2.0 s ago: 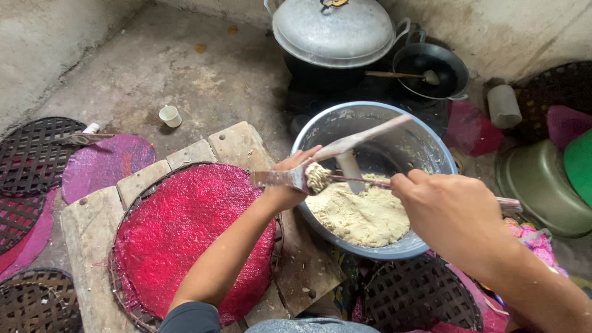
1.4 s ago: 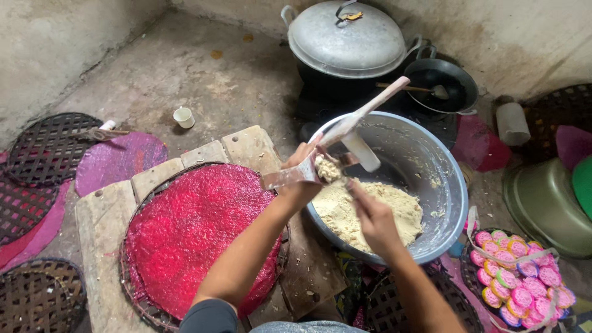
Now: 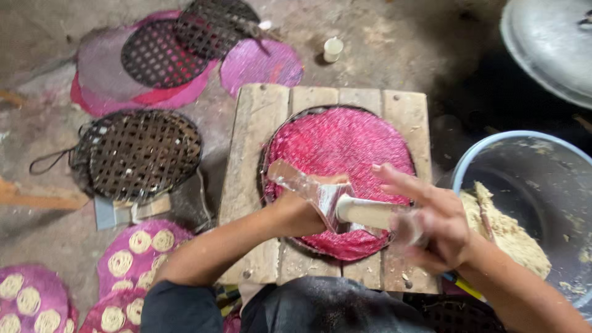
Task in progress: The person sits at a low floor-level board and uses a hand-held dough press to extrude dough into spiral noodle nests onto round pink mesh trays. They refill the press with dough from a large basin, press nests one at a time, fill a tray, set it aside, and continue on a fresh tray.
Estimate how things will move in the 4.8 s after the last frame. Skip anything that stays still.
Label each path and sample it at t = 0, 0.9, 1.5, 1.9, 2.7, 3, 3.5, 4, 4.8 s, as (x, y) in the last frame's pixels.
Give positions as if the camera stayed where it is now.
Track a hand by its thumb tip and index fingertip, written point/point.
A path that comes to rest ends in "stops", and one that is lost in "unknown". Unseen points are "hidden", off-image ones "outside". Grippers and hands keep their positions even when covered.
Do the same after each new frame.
wooden hand-held dough press: (338, 203) (332, 182) (327, 164) (330, 166) (341, 151) (328, 162) (319, 135) (320, 129) (340, 113)
left hand: (347, 223)/(347, 202) (251, 132)/(271, 132) (246, 122)/(264, 126) (248, 127)/(265, 130) (285, 183)/(285, 162) (239, 115)/(279, 103) (242, 98)/(263, 105) (244, 95)/(265, 101) (295, 131)/(293, 109)
right hand: (399, 234)/(426, 194) (374, 186)/(363, 212) (353, 171)/(368, 199) (353, 175)/(369, 197) (364, 165)/(360, 173) (364, 165)/(361, 191) (342, 139)/(355, 164) (345, 136)/(361, 157) (360, 126)/(361, 138)

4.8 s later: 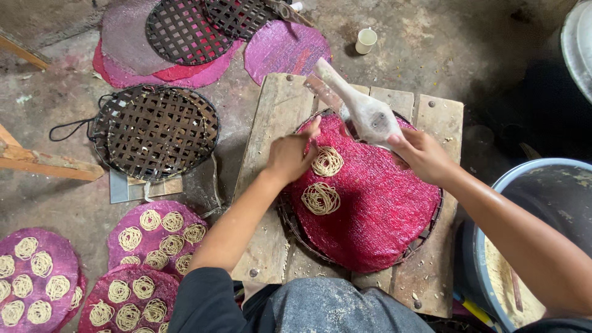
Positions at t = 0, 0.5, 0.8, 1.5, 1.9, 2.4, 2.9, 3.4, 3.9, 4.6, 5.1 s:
wooden hand-held dough press: (370, 118) (374, 110) (381, 110) (388, 106) (392, 100) (417, 125) (426, 113) (433, 110) (440, 111) (548, 213) (545, 231)
left hand: (318, 134)/(319, 108) (302, 47)/(324, 65) (311, 58)/(330, 71) (329, 54)/(366, 66) (353, 89)/(359, 96) (375, 52)/(388, 67) (386, 48)/(388, 68) (394, 42)/(397, 63) (410, 86)/(409, 105) (324, 132)/(320, 106) (286, 201)/(276, 175)
right hand: (391, 136)/(389, 148) (395, 126)/(396, 134) (401, 122)/(403, 136) (408, 119)/(409, 124) (411, 115)/(410, 122) (442, 133)/(439, 168) (447, 123)/(445, 134) (455, 118)/(454, 130) (468, 125)/(457, 136) (563, 264)/(516, 253) (545, 275)/(485, 254)

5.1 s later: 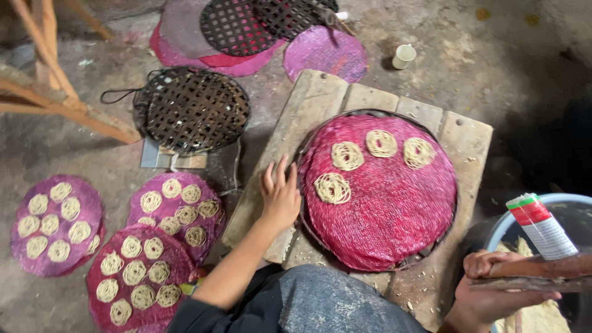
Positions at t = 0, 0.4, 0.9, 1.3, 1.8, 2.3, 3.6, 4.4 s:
wooden hand-held dough press: (555, 266) (494, 242) (457, 264) outside (538, 329) (530, 242) (546, 245) (537, 267)
wooden dough stick: (528, 304) (528, 304) (528, 304) (528, 304) (528, 304) (532, 307) outside outside
round woven tray with crimson mesh: (377, 191) (376, 192) (371, 203) stops
left hand: (298, 191)/(294, 165) (311, 128)/(332, 102) (431, 258)/(471, 236) outside (491, 292)/(495, 305) (539, 267)/(537, 260) (569, 267)/(591, 239) (538, 295)/(568, 276)
right hand: (548, 312)/(488, 281) (506, 277)/(453, 245) (437, 287)/(450, 260) outside outside (515, 320)/(521, 318) outside outside

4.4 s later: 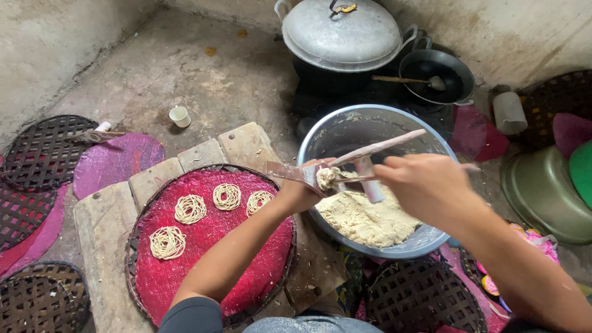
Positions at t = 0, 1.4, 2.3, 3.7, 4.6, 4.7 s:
wooden hand-held dough press: (322, 176) (268, 149) (171, 306) (148, 244) (186, 213) (193, 205)
wooden dough stick: (388, 176) (365, 181) (220, 234) hidden hidden hidden
left hand: (337, 190)/(335, 165) (281, 155)/(279, 147) (218, 310)/(216, 289) (37, 255)/(57, 246) (138, 269)/(141, 247) (124, 266)/(132, 242)
right hand: (394, 182)/(379, 173) (373, 197)/(372, 179) (172, 315)/(131, 290) (181, 235)/(212, 246) (205, 213)/(216, 213) (216, 206)/(227, 219)

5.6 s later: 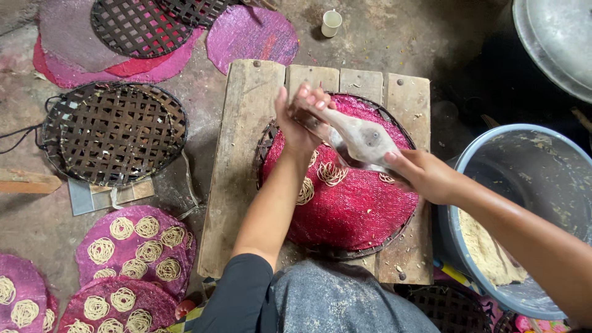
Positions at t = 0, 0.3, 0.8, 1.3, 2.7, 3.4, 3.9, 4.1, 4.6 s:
wooden hand-held dough press: (361, 142) (362, 149) (367, 142) (392, 157) (404, 167) (413, 171) (414, 215) (413, 223) (419, 218)
left hand: (280, 85)/(303, 99) (279, 96)/(302, 109) (326, 117)/(339, 126) (339, 139)/(351, 118) (347, 114)/(368, 130) (374, 168)/(368, 148) (352, 150)/(370, 171) (351, 159)/(369, 182) (358, 159)/(373, 178)
right hand: (387, 153)/(395, 181) (388, 159)/(389, 188) (396, 157)/(391, 170) (421, 176)/(413, 203) (431, 184)/(420, 184) (444, 193)/(427, 204) (441, 234)/(431, 241) (440, 241)/(425, 239) (445, 235)/(437, 233)

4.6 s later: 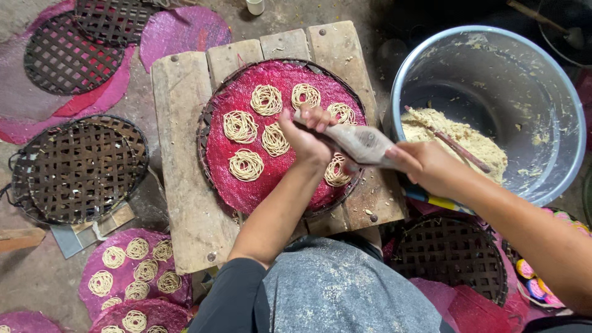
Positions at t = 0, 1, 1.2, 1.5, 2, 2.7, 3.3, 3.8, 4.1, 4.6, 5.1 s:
wooden hand-held dough press: (361, 145) (413, 115) (492, 116) (496, 118) (496, 113) (398, 160) (436, 203) (460, 135) (432, 98) (426, 91) (429, 91)
wooden dough stick: (457, 148) (457, 148) (457, 148) (457, 148) (457, 148) (457, 148) (457, 148) (457, 148) (457, 148) (460, 118) (425, 138)
round woven tray with crimson mesh: (281, 139) (281, 139) (281, 139) (286, 132) (288, 102) (284, 118) stops
left hand: (286, 107)/(304, 120) (309, 172)/(311, 148) (287, 224)/(283, 201) (289, 208)/(282, 193) (352, 155)/(359, 136) (350, 168)/(361, 119) (428, 202)/(459, 197) (419, 130)/(428, 138) (440, 122)/(436, 113) (442, 97)/(442, 79) (444, 98)/(445, 76)
right hand: (387, 152)/(387, 155) (439, 151)/(416, 151) (486, 161)/(446, 157) (495, 158)/(449, 152) (492, 157)/(443, 146) (399, 193)/(404, 180) (487, 231)/(485, 226) (566, 150)/(578, 137) (492, 134)/(497, 120) (471, 129)/(463, 123) (428, 146)/(425, 147)

